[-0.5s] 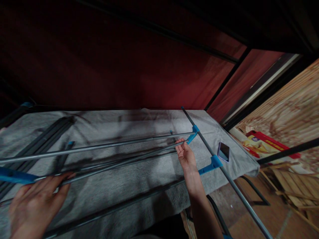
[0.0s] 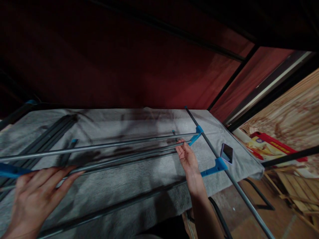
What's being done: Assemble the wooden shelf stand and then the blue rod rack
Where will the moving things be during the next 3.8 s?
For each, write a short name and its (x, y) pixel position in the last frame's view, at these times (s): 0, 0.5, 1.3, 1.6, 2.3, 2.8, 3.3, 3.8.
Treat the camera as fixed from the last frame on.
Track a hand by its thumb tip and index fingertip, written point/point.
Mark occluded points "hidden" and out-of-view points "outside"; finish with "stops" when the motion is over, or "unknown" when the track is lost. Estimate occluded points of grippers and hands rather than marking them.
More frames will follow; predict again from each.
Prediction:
gray metal rod: (119, 161) (116, 160) (118, 159) (124, 158) (114, 166) (114, 160) (104, 162) (103, 161)
right hand: (184, 144)/(184, 142) (185, 143)/(185, 143) (170, 165)/(171, 163) (166, 165)/(166, 164) (133, 164)/(128, 157) (131, 162)/(128, 154) (119, 167)/(117, 158) (27, 180)/(12, 169)

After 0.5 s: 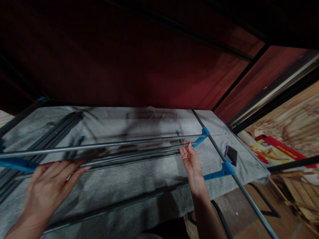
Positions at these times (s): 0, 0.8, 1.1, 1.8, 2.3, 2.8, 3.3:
gray metal rod: (120, 159) (121, 158) (127, 157) (118, 165) (118, 159) (108, 161) (107, 159)
left hand: (75, 174)/(84, 167) (87, 168)/(86, 164) (89, 169)/(87, 163) (86, 173)/(87, 165) outside outside/(14, 169) outside/(13, 164)
right hand: (189, 144)/(188, 144) (173, 166)/(174, 164) (169, 165)/(169, 165) (136, 164)/(131, 157) (134, 161)/(132, 154) (123, 166)/(120, 157) (33, 176)/(20, 165)

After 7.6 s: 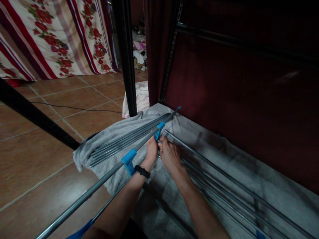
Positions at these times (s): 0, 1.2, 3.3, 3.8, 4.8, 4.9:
gray metal rod: (200, 175) (200, 176) (206, 181) stops
metal rod rack with blue connectors: (185, 191) (185, 192) (199, 202) (189, 197) (192, 200) (192, 200)
gray metal rod: (214, 166) (214, 166) (218, 167) (218, 176) (219, 174) (219, 174)
left hand: (153, 131)/(157, 137) (153, 132)/(157, 138) (165, 132)/(163, 127) (163, 134)/(165, 132) (167, 131)/(165, 135) (167, 131)/(165, 135)
right hand: (162, 144)/(159, 142) (161, 144)/(159, 141) (182, 145)/(179, 138) (176, 144)/(175, 142) (172, 143)/(173, 143) (172, 143)/(173, 143)

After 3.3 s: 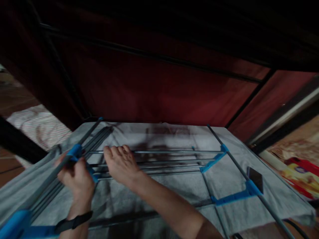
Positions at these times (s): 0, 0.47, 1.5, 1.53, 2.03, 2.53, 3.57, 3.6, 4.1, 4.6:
metal rod rack with blue connectors: (152, 189) (142, 193) (141, 194) (142, 194) (142, 194) (141, 194) hidden hidden hidden (158, 190)
gray metal rod: (155, 152) (157, 158) (157, 156) (157, 156) (156, 156) (157, 155) (155, 152) stops
left hand: (86, 156)/(82, 153) (89, 158)/(90, 155) (89, 153)/(92, 158) stops
right hand: (110, 157)/(108, 152) (105, 159)/(108, 158) (100, 162)/(105, 160) (100, 162)/(105, 160) (99, 160)/(105, 160) (98, 159)/(104, 160) (112, 159)/(117, 155) (112, 159)/(117, 156) (158, 153)/(155, 144) (229, 154)/(229, 153)

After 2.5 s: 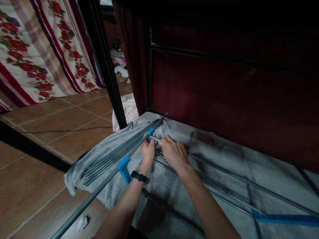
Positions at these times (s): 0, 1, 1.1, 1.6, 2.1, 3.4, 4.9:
metal rod rack with blue connectors: (184, 191) hidden hidden hidden (200, 198) (188, 192) (189, 192)
gray metal rod: (207, 163) (201, 158) (201, 158) (205, 159) (205, 159) (196, 155) (194, 154)
right hand: (161, 142)/(162, 145) (170, 147)/(171, 145) (170, 147)/(171, 145) (217, 162)/(213, 151) outside outside/(309, 201) outside/(310, 200)

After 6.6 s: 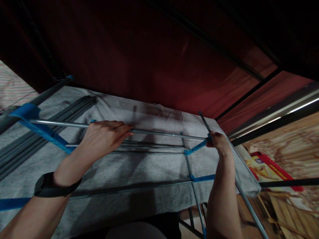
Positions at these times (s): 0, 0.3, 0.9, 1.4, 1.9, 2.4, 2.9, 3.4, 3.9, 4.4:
gray metal rod: (137, 148) (137, 148) (137, 148) (137, 148) (138, 147) (136, 148) (137, 148) (140, 146) (141, 147) (146, 145)
metal rod rack with blue connectors: (137, 169) (138, 169) (138, 169) (140, 168) (138, 166) (137, 167) (136, 166) (138, 165) (142, 163) (144, 163)
left hand: (130, 134)/(130, 129) (130, 134)/(130, 129) (127, 138)/(134, 127) (151, 161)/(155, 157) (149, 155)/(154, 153) (150, 154)/(154, 152) (150, 155)/(155, 153) (164, 151)/(167, 144) (188, 151)/(189, 148) (193, 151)/(191, 150)
right hand: (211, 132)/(207, 135) (210, 132)/(207, 136) (209, 132)/(211, 136) (190, 161)/(191, 157) (187, 158)/(186, 156) (185, 157)/(186, 155) (186, 157)/(186, 155) (188, 153)/(188, 150) stops

